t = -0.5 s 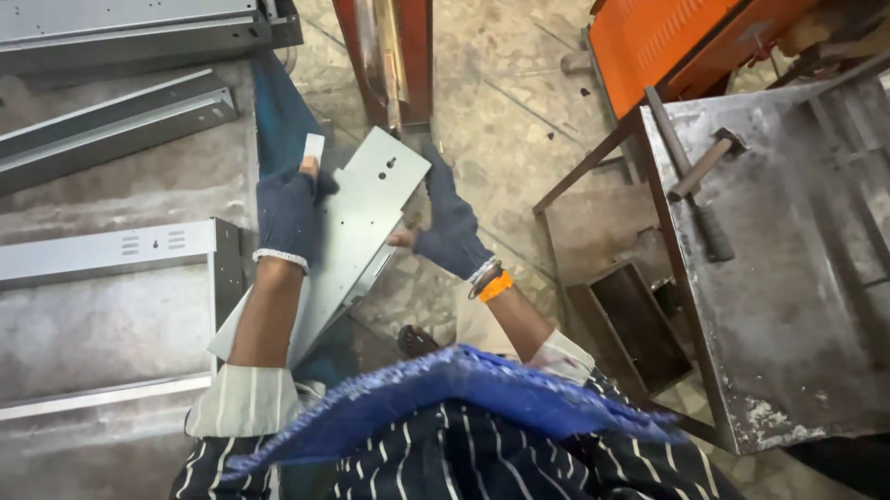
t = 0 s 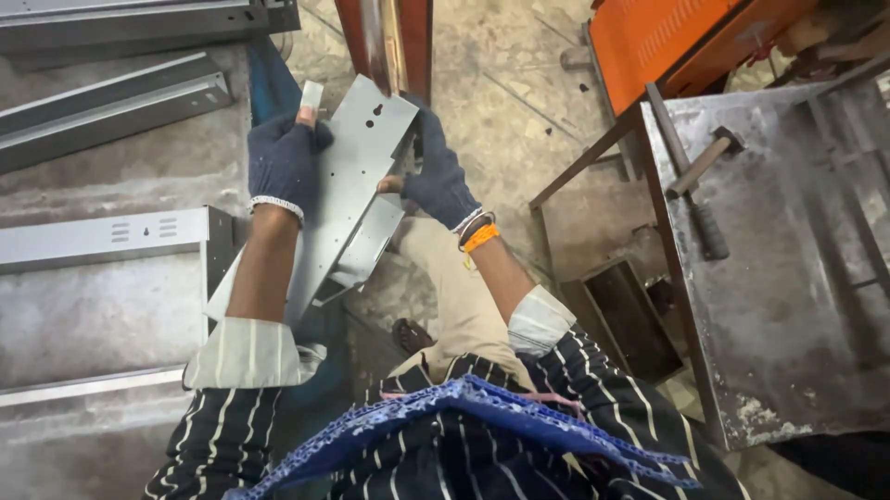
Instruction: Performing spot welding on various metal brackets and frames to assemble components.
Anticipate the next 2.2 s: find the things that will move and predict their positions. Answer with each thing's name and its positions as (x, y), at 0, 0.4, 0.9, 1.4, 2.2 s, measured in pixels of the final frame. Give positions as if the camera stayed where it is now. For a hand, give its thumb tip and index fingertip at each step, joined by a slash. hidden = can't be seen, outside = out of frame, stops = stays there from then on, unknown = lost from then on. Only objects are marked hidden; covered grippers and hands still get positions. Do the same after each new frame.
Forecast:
large grey sheet-metal bracket assembly: (338, 194) (353, 182) (337, 184) (331, 199) (340, 204)
small flat metal strip: (310, 99) (311, 94) (304, 95) (353, 102) (427, 113)
left hand: (309, 109)/(324, 132) (309, 104)/(324, 127) (300, 107)/(323, 130) (338, 195)/(329, 175) (358, 143)/(339, 92)
right hand: (374, 187)/(413, 98) (385, 175)/(416, 95) (376, 174)/(427, 98) (359, 192)/(371, 182) (449, 129)/(445, 112)

